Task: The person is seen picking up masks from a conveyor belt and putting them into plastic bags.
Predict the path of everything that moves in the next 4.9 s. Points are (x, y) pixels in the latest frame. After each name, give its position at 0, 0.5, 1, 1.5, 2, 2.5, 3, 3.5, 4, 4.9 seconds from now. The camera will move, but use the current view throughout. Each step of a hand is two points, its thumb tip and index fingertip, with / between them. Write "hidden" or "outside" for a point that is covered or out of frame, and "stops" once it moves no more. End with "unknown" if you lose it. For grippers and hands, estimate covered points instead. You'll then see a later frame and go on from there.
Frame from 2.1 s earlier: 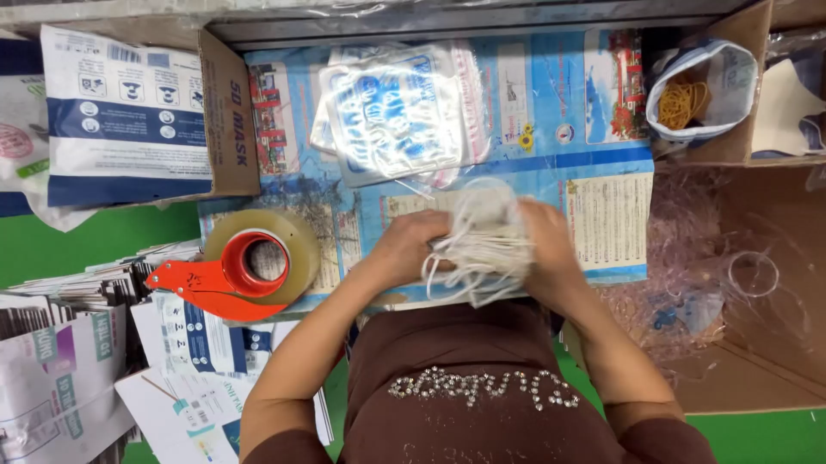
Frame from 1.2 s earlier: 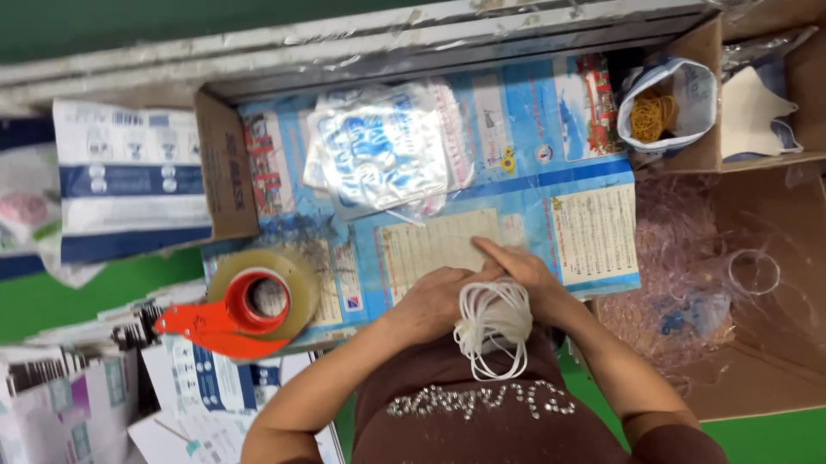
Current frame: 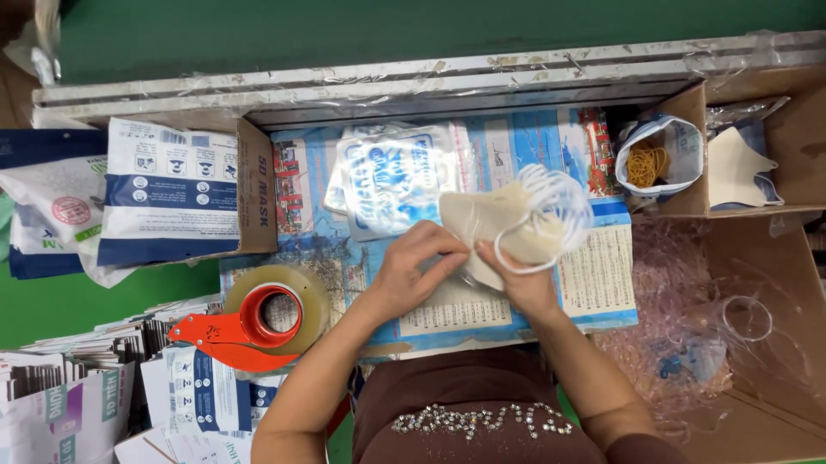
stack of cream face masks: (503, 229) (505, 316) (487, 285) (510, 291) (506, 330) (522, 297) (549, 306) (531, 354) (529, 304) outside
clear plastic bag: (462, 281) (486, 326) (498, 292) (508, 276) (506, 319) (530, 283) (559, 295) (532, 348) (528, 299) outside
left hand: (462, 259)/(463, 250) (516, 335)/(520, 304) (504, 296)/(497, 270) (491, 294)/(481, 281) (502, 296)/(494, 227) (503, 275)/(514, 248) (528, 261)/(546, 246) (456, 300)/(466, 309) (486, 279)/(482, 270) (538, 282)/(545, 275)
right hand: (481, 248)/(489, 222) (483, 319)/(474, 289) (503, 289)/(505, 279) (587, 242)/(611, 229) (506, 239)/(507, 216) outside (617, 292)/(612, 270) (587, 302)/(576, 307) (585, 258)/(597, 244) (559, 224)/(559, 220)

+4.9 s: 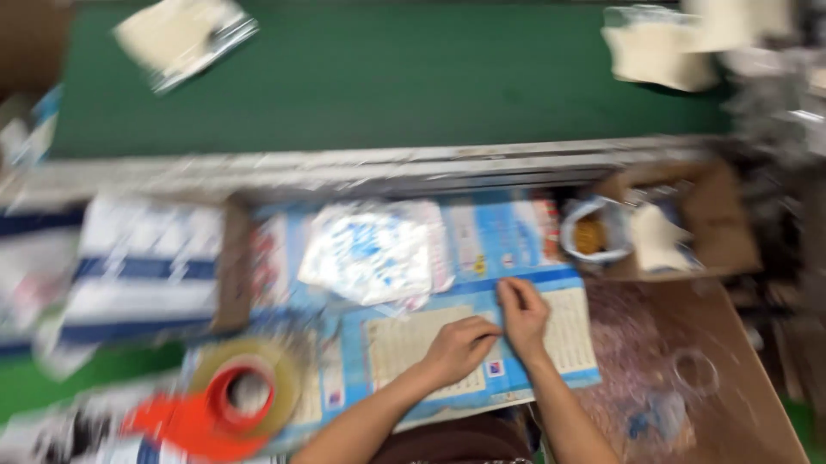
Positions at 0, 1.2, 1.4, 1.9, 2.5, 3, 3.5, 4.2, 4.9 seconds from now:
stack of cream face masks: (656, 52) (656, 52) (656, 52) (567, 29) (460, 292) (497, 334) (474, 366) (469, 381) (450, 247)
left hand: (493, 339)/(498, 332) (496, 339)/(499, 333) (494, 338)/(499, 333) (497, 337)/(499, 333) (443, 326)/(429, 288) (413, 374)/(445, 318) (465, 397)/(465, 367) (457, 390)/(467, 366) (393, 252)/(393, 248)
right hand: (503, 286)/(502, 282) (490, 263)/(504, 237) (444, 156)/(467, 86) (554, 72)/(561, 49) (496, 351)/(494, 274) (510, 392)/(504, 316) (464, 364)/(462, 331) (464, 382)/(454, 338) (439, 280)/(440, 256)

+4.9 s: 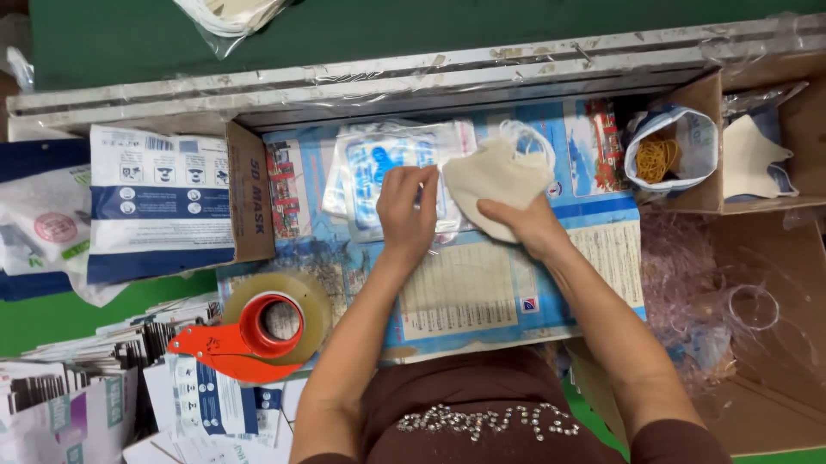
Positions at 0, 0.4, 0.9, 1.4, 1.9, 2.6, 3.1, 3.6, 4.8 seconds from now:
stack of cream face masks: (498, 184) (509, 236) (527, 334) (501, 329) (498, 319) (485, 381) (498, 390) (539, 330) (567, 319)
clear plastic bag: (400, 180) (464, 289) (506, 322) (499, 314) (489, 291) (488, 338) (494, 352) (520, 309) (556, 313)
left hand: (430, 175)/(430, 170) (470, 271)/(475, 254) (512, 332)/(511, 290) (498, 320)/(491, 280) (460, 280)/(466, 267) (478, 302)/(483, 254) (480, 305)/(472, 237) (470, 280)/(490, 248) (471, 282)/(464, 279)
right hand: (482, 207)/(485, 178) (497, 243)/(490, 218) (489, 327)/(481, 294) (511, 311)/(500, 296) (572, 251)/(585, 239) (525, 283)/(531, 279) (490, 243)/(488, 231) (677, 305)/(675, 312) (584, 242)/(594, 225)

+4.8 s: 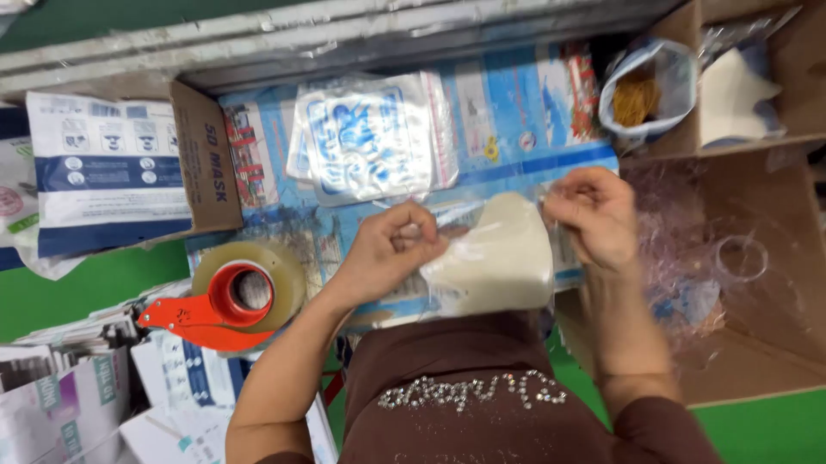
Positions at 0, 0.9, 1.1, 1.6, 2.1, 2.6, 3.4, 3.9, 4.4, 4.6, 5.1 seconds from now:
stack of cream face masks: (497, 260) outside outside outside outside outside hidden hidden hidden hidden hidden
clear plastic bag: (490, 258) outside outside outside outside outside hidden hidden hidden hidden hidden
stack of cream face masks: hidden outside outside outside outside outside (621, 258) (458, 262) (466, 280) (482, 296) (441, 122)
left hand: (438, 250)/(431, 247) (508, 238)/(513, 232) (508, 240)/(513, 233) (507, 243)/(513, 237) (505, 241)/(511, 235) (496, 235)/(494, 213) (337, 244)/(434, 236) (460, 276)/(458, 235) (461, 292)/(466, 253) (448, 295)/(464, 280) (406, 145)/(396, 132)
right hand: (555, 204)/(563, 186) (519, 178)/(521, 170) (520, 180)/(522, 172) (524, 182)/(527, 173) outside outside (471, 272)/(476, 233) (461, 260)/(467, 213) (465, 271)/(464, 231) (472, 272)/(465, 223) (451, 157)/(449, 144)

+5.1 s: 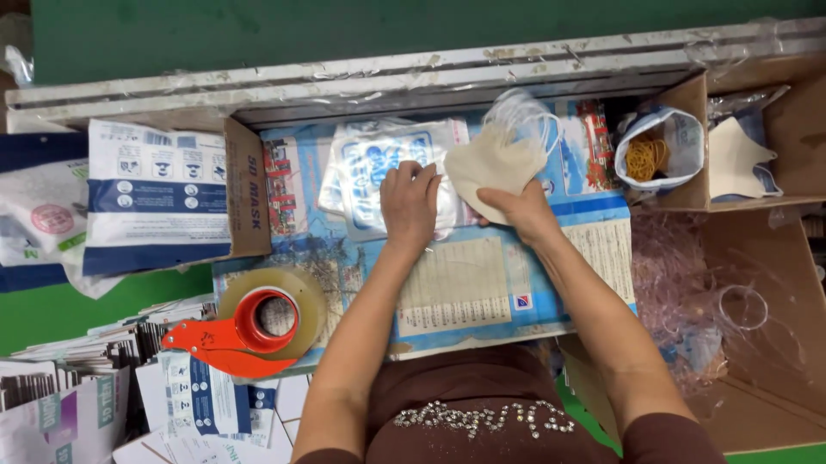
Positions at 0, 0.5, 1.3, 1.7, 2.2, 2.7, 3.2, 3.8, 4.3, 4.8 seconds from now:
stack of cream face masks: (496, 165) (490, 228) (505, 317) (514, 313) (527, 336) (522, 381) (586, 336) (588, 358) (598, 344) (492, 78)
clear plastic bag: (398, 178) (455, 278) (497, 316) (506, 292) (526, 305) (510, 344) (544, 302) (564, 343) (585, 339) (448, 84)
left hand: (440, 180)/(432, 167) (462, 253)/(468, 239) (507, 320)/(500, 270) (489, 282)/(482, 271) (491, 285)/(494, 264) (492, 291)/(484, 228) (478, 252)/(494, 235) (479, 280)/(500, 263) (450, 297)/(462, 296) (355, 137)/(344, 122)
right hand: (481, 193)/(479, 180) (486, 245)/(482, 223) (514, 304)/(499, 288) (571, 250)/(582, 241) (539, 276)/(549, 261) (497, 253)/(493, 224) (659, 316)/(669, 319) (553, 283)/(544, 272) (587, 284)/(571, 280) (563, 216)/(565, 206)

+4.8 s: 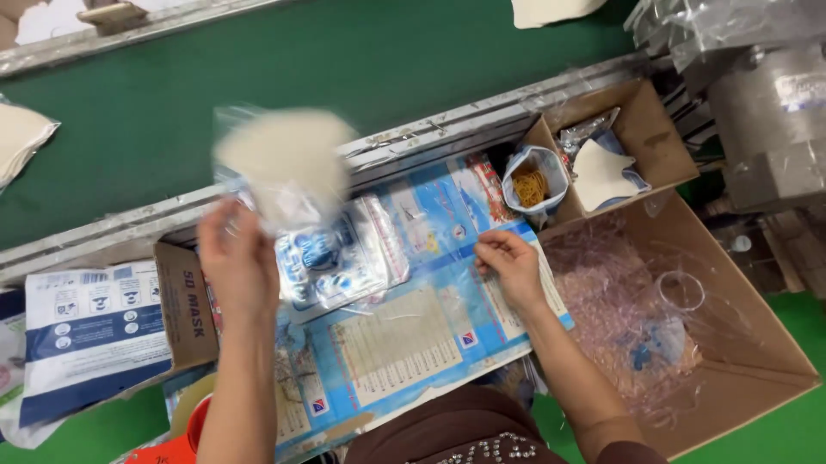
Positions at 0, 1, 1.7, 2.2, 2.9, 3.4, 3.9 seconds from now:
stack of cream face masks: (287, 161) outside stops
clear plastic bag: (281, 168) outside stops
stack of cream face masks: (555, 10) (555, 10) (555, 10) (555, 10) outside (422, 259) (460, 298)
left hand: (272, 219)/(261, 208) (476, 304)/(480, 296) (476, 308)/(482, 301) (478, 307)/(483, 299) (475, 310)/(480, 303) (417, 293)/(408, 263) (371, 318)/(412, 283)
right hand: (484, 246)/(484, 237) (475, 248)/(477, 241) (475, 251)/(477, 243) (452, 242)/(458, 219) (489, 29)/outside (454, 295)/(452, 247) (471, 327)/(472, 268)

